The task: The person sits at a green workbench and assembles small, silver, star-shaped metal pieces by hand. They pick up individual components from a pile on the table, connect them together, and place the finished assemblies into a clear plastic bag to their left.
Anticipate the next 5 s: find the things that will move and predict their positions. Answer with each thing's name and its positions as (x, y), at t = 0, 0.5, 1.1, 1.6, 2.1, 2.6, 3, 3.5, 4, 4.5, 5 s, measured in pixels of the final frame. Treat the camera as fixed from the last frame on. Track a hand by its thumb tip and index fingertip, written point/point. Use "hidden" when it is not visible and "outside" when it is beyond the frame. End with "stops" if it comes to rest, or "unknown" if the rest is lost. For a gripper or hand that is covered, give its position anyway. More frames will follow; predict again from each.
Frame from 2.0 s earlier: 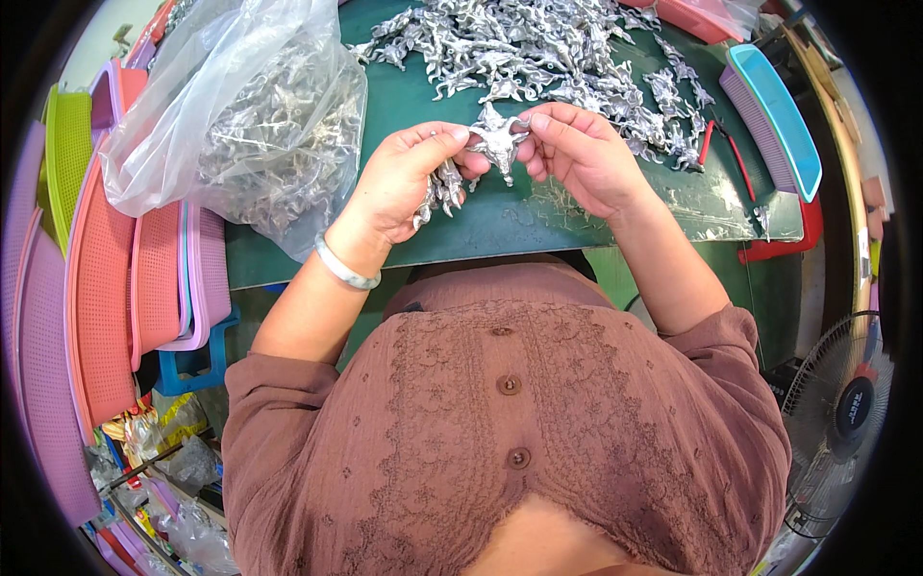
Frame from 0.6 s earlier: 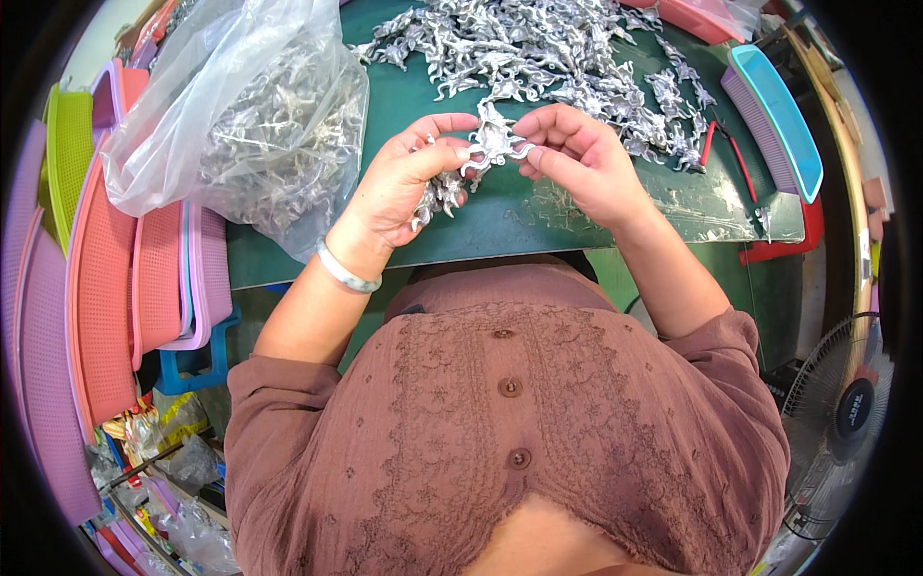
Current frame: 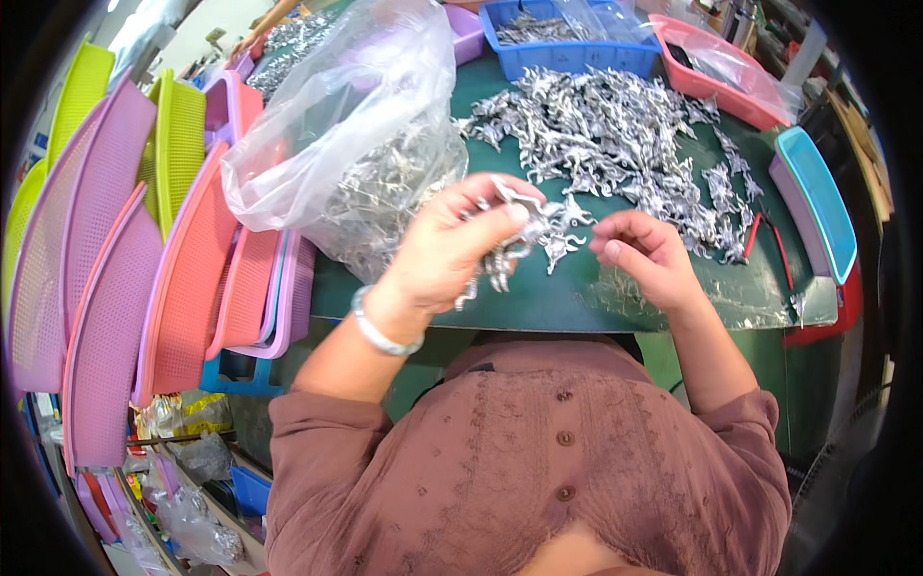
silver bull-head piece: (573, 215) (573, 215) (569, 219) (575, 204) (567, 230) (568, 233) (568, 235) (567, 235) (568, 234) (559, 227) (533, 221)
left hand: (522, 210)/(535, 199) (305, 78)/(301, 54) (526, 240)/(525, 220) (551, 230)/(556, 219) (533, 209)/(545, 222) (532, 207)/(545, 222) (524, 200)/(544, 220) (526, 202)/(546, 222) (521, 198)/(549, 222) (531, 218)/(539, 199) (516, 221)/(531, 189)
right hand: (609, 250)/(599, 235) (611, 226)/(604, 212) (597, 223)/(556, 206) (567, 216)/(561, 178) (599, 209)/(581, 207) (603, 211)/(584, 212) (603, 209)/(585, 212) (600, 209)/(584, 213) (598, 211)/(583, 214) (589, 239)/(587, 183) (577, 252)/(570, 206)

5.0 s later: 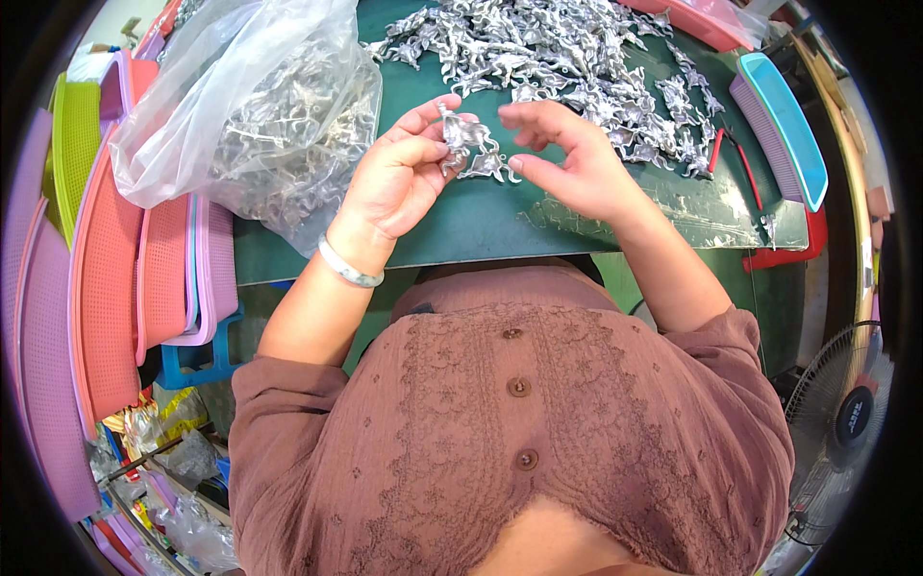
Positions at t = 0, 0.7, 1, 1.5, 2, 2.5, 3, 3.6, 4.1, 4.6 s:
silver bull-head piece: (460, 132) hidden hidden hidden (467, 194) (463, 200) (460, 195) (453, 182) (455, 172) (91, 79)
silver bull-head piece: (487, 164) (494, 160) (512, 163) (526, 165) (502, 124) (511, 136) (508, 131) (476, 147) (477, 142) (112, 41)
left hand: (441, 137)/(458, 101) (496, 174)/(487, 158) (490, 172)/(486, 157) (519, 188)/(506, 157) (482, 139)/(503, 146) (481, 142)/(508, 158) (477, 140)/(505, 146) (446, 137)/(492, 105) (446, 118)/(492, 104) unknown
right hand: (518, 166)/(505, 115) (517, 159)/(506, 145) (529, 137)/(514, 121) (546, 134)/(526, 122) (542, 133)/(523, 119) (549, 119)/(531, 121) (548, 121)/(531, 119) (542, 153)/(538, 129) (559, 138)/(554, 95) (545, 146)/(533, 111)

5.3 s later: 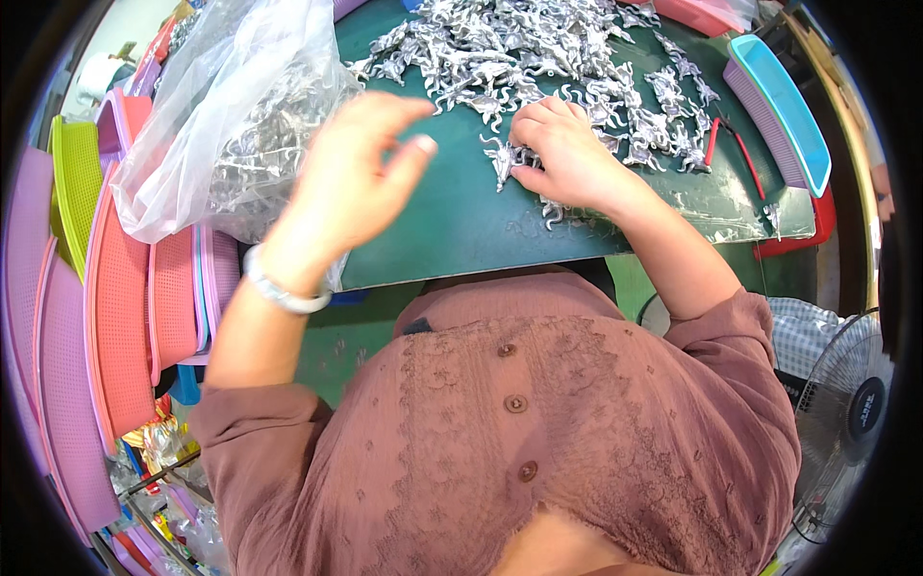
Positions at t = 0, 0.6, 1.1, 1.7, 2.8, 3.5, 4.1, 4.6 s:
silver bull-head piece: (503, 161) (497, 182) (476, 132) (477, 109) (427, 147) (463, 182) (453, 183) (461, 178)
left hand: (420, 141)/(427, 103) (468, 170)/(469, 165) (446, 131)/(452, 126) (456, 125)/(447, 95) (461, 136)/(451, 112) (473, 124)/(487, 124) (463, 125)/(490, 138) (456, 120)/(483, 106)
right hand: (522, 166)/(524, 147) (521, 174)/(513, 151) (505, 118)/(501, 133) (513, 117)/(500, 104) (504, 115)/(507, 107) (522, 95)/(507, 101) (524, 94)/(513, 100) (516, 123)/(504, 116)

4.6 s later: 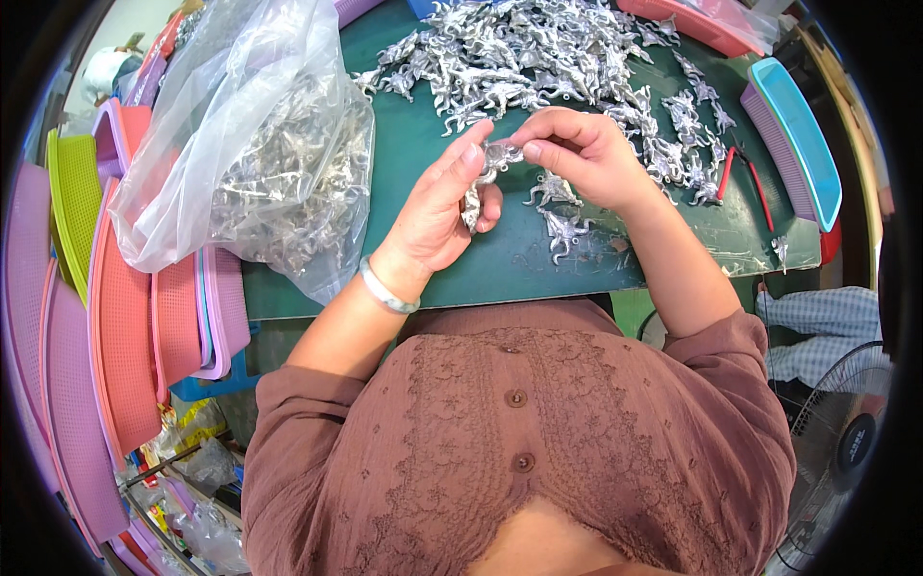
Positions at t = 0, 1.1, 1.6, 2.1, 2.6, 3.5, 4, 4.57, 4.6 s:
silver bull-head piece: (470, 209) (442, 212) (454, 216) (449, 217) (448, 214) (432, 229) (78, 87) hidden hidden
silver bull-head piece: (496, 157) (468, 178) (471, 193) (467, 191) (462, 184) (454, 197) (95, 61) hidden hidden
silver bull-head piece: (555, 189) (540, 173) (504, 153) (506, 162) (496, 146) (474, 149) (110, 43) hidden hidden
silver bull-head piece: (562, 232) (562, 232) (562, 232) (562, 232) (562, 232) (562, 232) (539, 202) (540, 185) (539, 185)
left hand: (468, 149)/(496, 131) (462, 167)/(479, 133) (473, 151)/(483, 153) (474, 147)/(484, 153) (464, 141)/(478, 131) (460, 160)/(477, 128) (104, 67)/(95, 45) (344, 145)/(344, 94) (371, 164)/(375, 115)
right hand: (530, 154)/(518, 145) (552, 187)/(522, 148) (524, 164)/(512, 125) (531, 135)/(525, 147) (531, 148)/(521, 143) (565, 228)/(539, 175) (553, 221)/(529, 176) (552, 188)/(535, 160) (551, 186)/(534, 157)

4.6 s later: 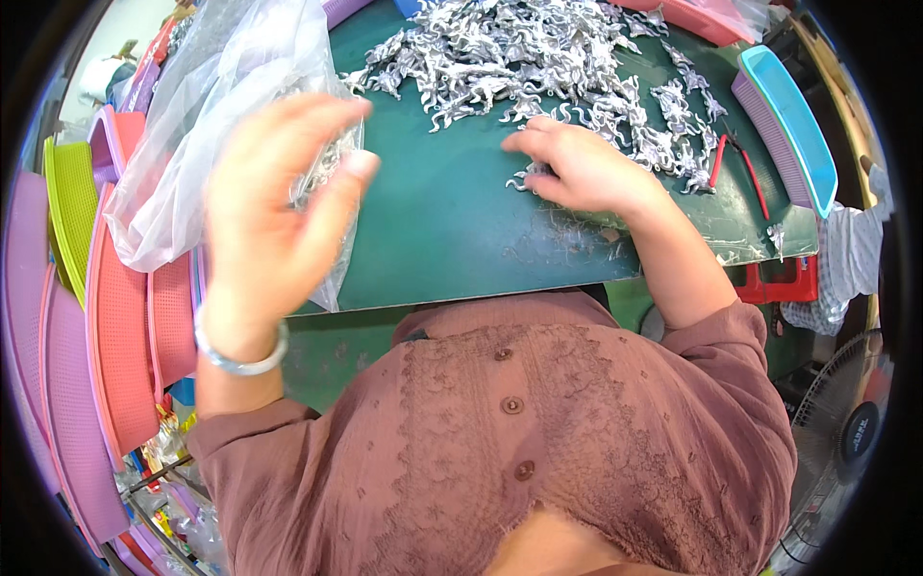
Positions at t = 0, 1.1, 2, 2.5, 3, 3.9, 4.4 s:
silver bull-head piece: (528, 177) (493, 149) (485, 135) (473, 164) (446, 194) stops
left hand: (353, 159)/(355, 111) (455, 139)/(472, 144) (440, 132)/(465, 129) (453, 140)/(477, 150) (464, 159)/(472, 161) (475, 149)/(487, 150) (468, 142)/(477, 156)
right hand: (540, 178)/(522, 150) (524, 123)/(512, 129) (522, 140)/(511, 133) (525, 132)/(517, 124) (535, 158)/(529, 133) (525, 119)/(515, 110) (521, 128)/(511, 124)

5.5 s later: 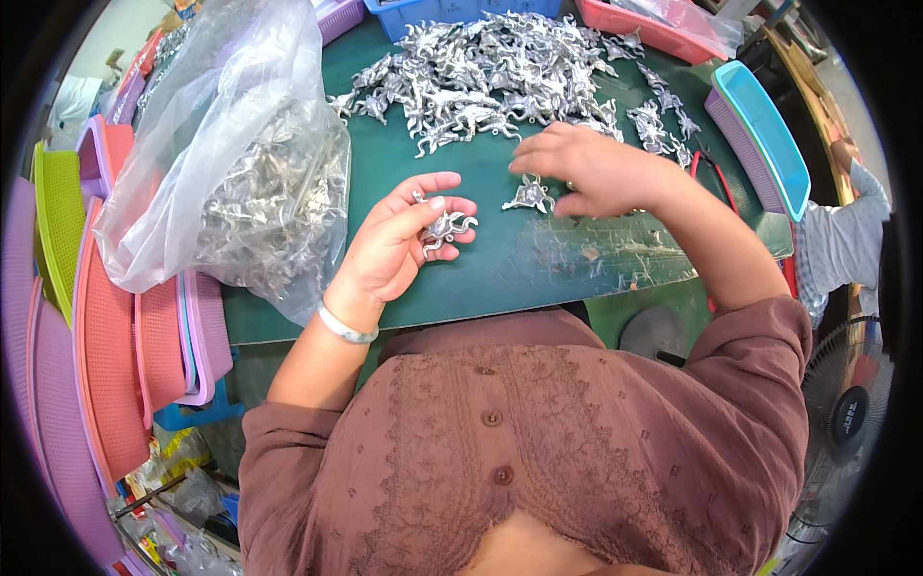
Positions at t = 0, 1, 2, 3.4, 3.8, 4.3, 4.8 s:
silver bull-head piece: (434, 235) (447, 242) (436, 231) (66, 188) hidden hidden hidden
silver bull-head piece: (450, 226) (456, 240) (446, 229) (82, 141) hidden hidden hidden
silver bull-head piece: (531, 196) (475, 190) (477, 192) (92, 99) hidden hidden hidden
cluster of silver metal pieces: hidden hidden (634, 167) (602, 170) (593, 165) (549, 170) (541, 181)
red-handled pliers: (708, 173) (708, 173) (708, 173) (708, 173) (708, 173) (688, 194) (683, 193)
left hand: (437, 197)/(454, 182) (465, 202)/(473, 205) (439, 174)/(460, 190) (79, 140)/(71, 105) (169, 135)/(161, 105) (463, 243)/(474, 210) (500, 235)/(510, 197)
right hand: (565, 204)/(522, 170) (505, 157)/(487, 168) (503, 169)/(490, 166) (619, 162)/(642, 124) (601, 177)/(621, 132) (544, 200)/(579, 141) (547, 226)/(553, 164)

